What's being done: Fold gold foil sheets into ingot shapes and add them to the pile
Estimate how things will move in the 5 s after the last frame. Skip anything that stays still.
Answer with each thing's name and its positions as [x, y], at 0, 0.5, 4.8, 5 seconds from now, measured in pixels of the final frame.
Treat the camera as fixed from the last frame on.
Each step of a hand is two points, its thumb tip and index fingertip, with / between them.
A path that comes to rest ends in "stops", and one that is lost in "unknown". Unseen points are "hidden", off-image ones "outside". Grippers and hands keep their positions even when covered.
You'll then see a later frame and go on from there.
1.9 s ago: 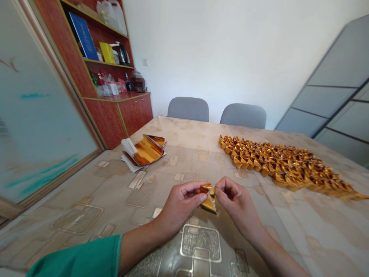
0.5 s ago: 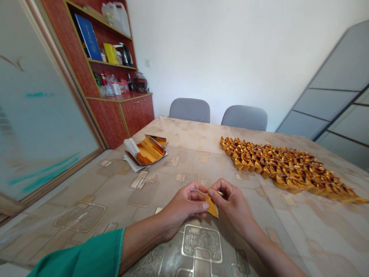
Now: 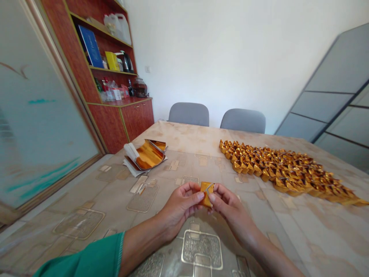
folded gold foil ingot: [206, 194] [206, 194] [205, 207] [207, 208]
left hand: [206, 195]/[199, 191] [207, 197]/[205, 196] [203, 203]/[202, 190] [204, 203]/[202, 192]
right hand: [211, 193]/[209, 199] [211, 192]/[209, 199] [213, 197]/[213, 205] [213, 195]/[213, 206]

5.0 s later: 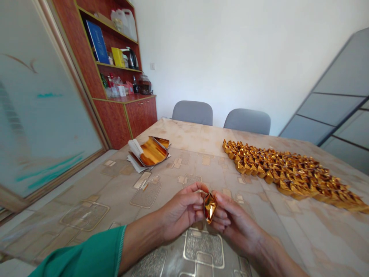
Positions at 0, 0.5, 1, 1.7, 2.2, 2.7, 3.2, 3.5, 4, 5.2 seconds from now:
folded gold foil ingot: [210, 207] [209, 207] [207, 207] [209, 188] [210, 202] [209, 203] [204, 203] [204, 204] [203, 200] [203, 196]
left hand: [208, 202]/[206, 191] [213, 199]/[205, 193] [214, 208]/[206, 195] [210, 199]/[206, 181] [213, 198]/[212, 193] [210, 196]/[207, 191] [208, 194]/[207, 196] [208, 192]/[210, 192] [211, 202]/[208, 196] [208, 195]/[206, 193]
right hand: [217, 195]/[216, 205] [215, 196]/[211, 201] [214, 198]/[211, 202] [216, 199]/[214, 193] [216, 197]/[209, 199] [215, 197]/[210, 202] [213, 203]/[207, 204] [213, 203]/[207, 203] [211, 201]/[204, 200] [209, 202]/[206, 203]

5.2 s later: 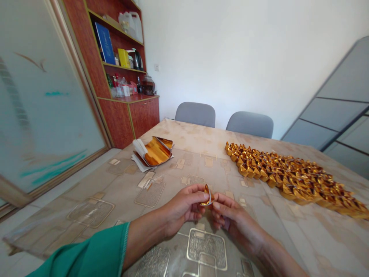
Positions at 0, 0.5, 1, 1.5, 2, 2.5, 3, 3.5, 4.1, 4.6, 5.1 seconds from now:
folded gold foil ingot: [206, 197] [210, 196] [215, 194] [214, 194] [241, 182] [283, 194] [279, 188] [277, 185] [279, 187] stops
left hand: [212, 197]/[210, 195] [211, 194]/[206, 190] [214, 201]/[208, 186] [216, 201]/[207, 188] [213, 194]/[208, 189] [213, 199]/[209, 195] [212, 199]/[209, 196] [209, 198]/[208, 195] [187, 171]/[190, 172] [159, 157]/[161, 152] [157, 158]/[158, 154]
right hand: [213, 203]/[210, 204] [218, 196]/[216, 201] [215, 204]/[215, 192] [213, 204]/[211, 194] [242, 190]/[241, 186] [282, 197]/[282, 200] [282, 192]/[280, 192] [275, 181]/[277, 183] [273, 180]/[270, 182] [293, 186]/[298, 189] [306, 203]/[312, 204]

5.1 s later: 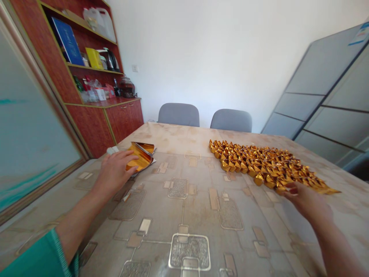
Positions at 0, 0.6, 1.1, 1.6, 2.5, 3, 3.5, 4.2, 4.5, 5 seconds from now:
gold foil sheet with white back: hidden hidden [134, 155] [142, 158] [161, 163] [195, 192] [192, 199] [189, 204] [190, 203] [190, 200]
left hand: [135, 165]/[138, 160] [127, 163]/[130, 157] [138, 169]/[143, 169] unknown

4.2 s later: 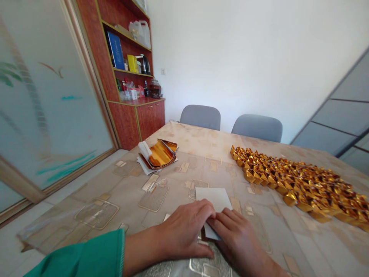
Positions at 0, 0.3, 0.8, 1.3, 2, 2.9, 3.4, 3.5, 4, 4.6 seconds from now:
left hand: [214, 253]/[214, 226] [201, 223]/[207, 223] [203, 215]/[210, 193] [217, 264]/[222, 215] [213, 243]/[219, 218] [222, 267]/[221, 216] [192, 261]/[208, 219] [189, 255]/[204, 220] [207, 220]/[209, 220] [204, 222]/[205, 221]
right hand: [209, 231]/[205, 223] [229, 227]/[219, 219] [223, 202]/[226, 213] [224, 198]/[224, 204] [222, 197]/[228, 205] [229, 223]/[218, 217] [235, 225]/[223, 218] [232, 224]/[222, 220] [218, 214]/[220, 218] [217, 220]/[213, 224]

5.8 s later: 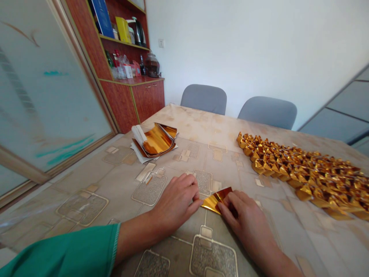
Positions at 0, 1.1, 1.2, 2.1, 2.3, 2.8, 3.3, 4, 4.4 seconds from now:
gold foil sheet with white back: [216, 202] [223, 220] [222, 218] [216, 203] [216, 204] [222, 203] [225, 204] [220, 203] [217, 203]
left hand: [199, 199]/[196, 203] [214, 260]/[228, 225] [213, 249]/[225, 225] [199, 198]/[205, 186] [200, 198]/[204, 187] [213, 213]/[227, 214] [215, 214]/[224, 215] [207, 217]/[211, 213] [201, 217]/[207, 215]
right hand: [220, 202]/[227, 213] [243, 217]/[233, 212] [238, 228]/[226, 225] [232, 198]/[233, 206] [231, 199]/[233, 205] [233, 199]/[231, 192] [231, 229]/[223, 224] [230, 231]/[228, 234] [230, 230]/[228, 232]

